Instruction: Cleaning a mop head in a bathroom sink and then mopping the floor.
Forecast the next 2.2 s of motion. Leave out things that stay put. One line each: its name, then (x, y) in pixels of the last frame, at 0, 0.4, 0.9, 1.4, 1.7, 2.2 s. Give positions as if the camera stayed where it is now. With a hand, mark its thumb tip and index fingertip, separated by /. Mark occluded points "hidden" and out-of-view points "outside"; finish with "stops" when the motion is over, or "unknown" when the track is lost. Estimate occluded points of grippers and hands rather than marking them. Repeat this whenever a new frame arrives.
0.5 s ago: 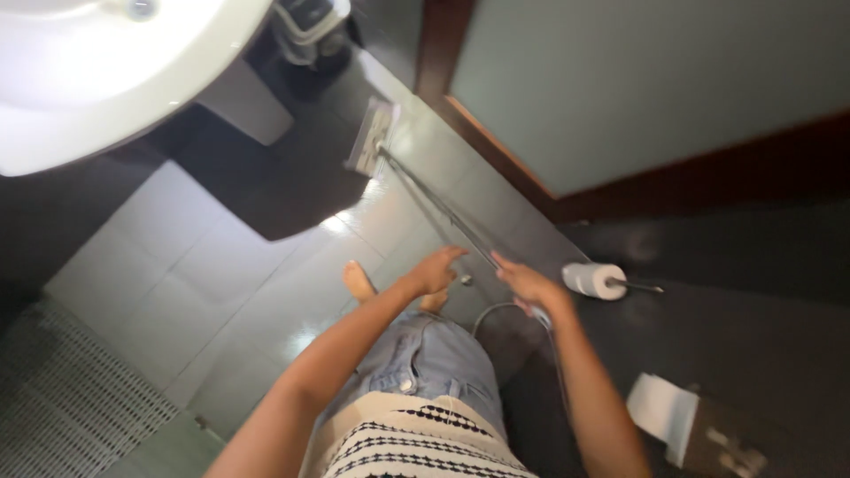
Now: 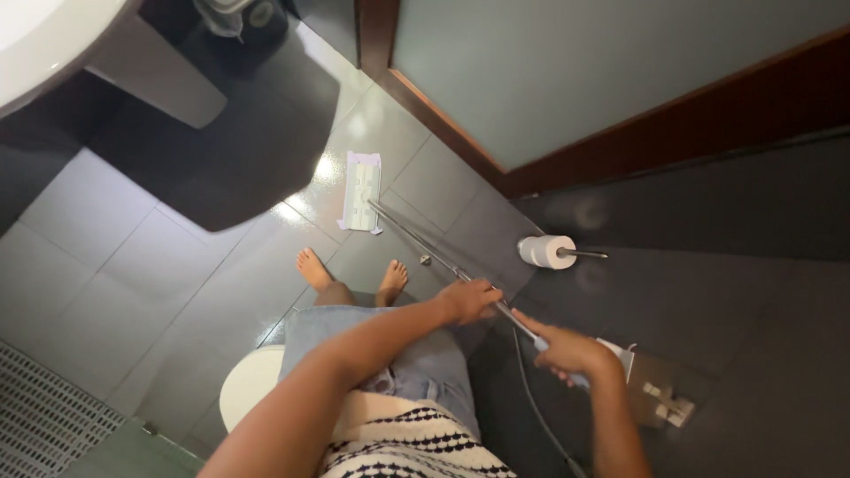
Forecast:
flat mop with metal handle: (422, 246) (370, 228) (250, 270) (269, 276) (334, 255) (396, 227)
left hand: (487, 316)/(501, 297) (436, 283)/(438, 267) (334, 304)/(326, 289) (379, 278)/(369, 265) (447, 256)/(439, 242) (490, 238)/(492, 214)
right hand: (538, 365)/(518, 312) (482, 323)/(449, 278) (357, 330)/(351, 314) (402, 306)/(377, 285) (480, 281)/(458, 257) (566, 244)/(543, 219)

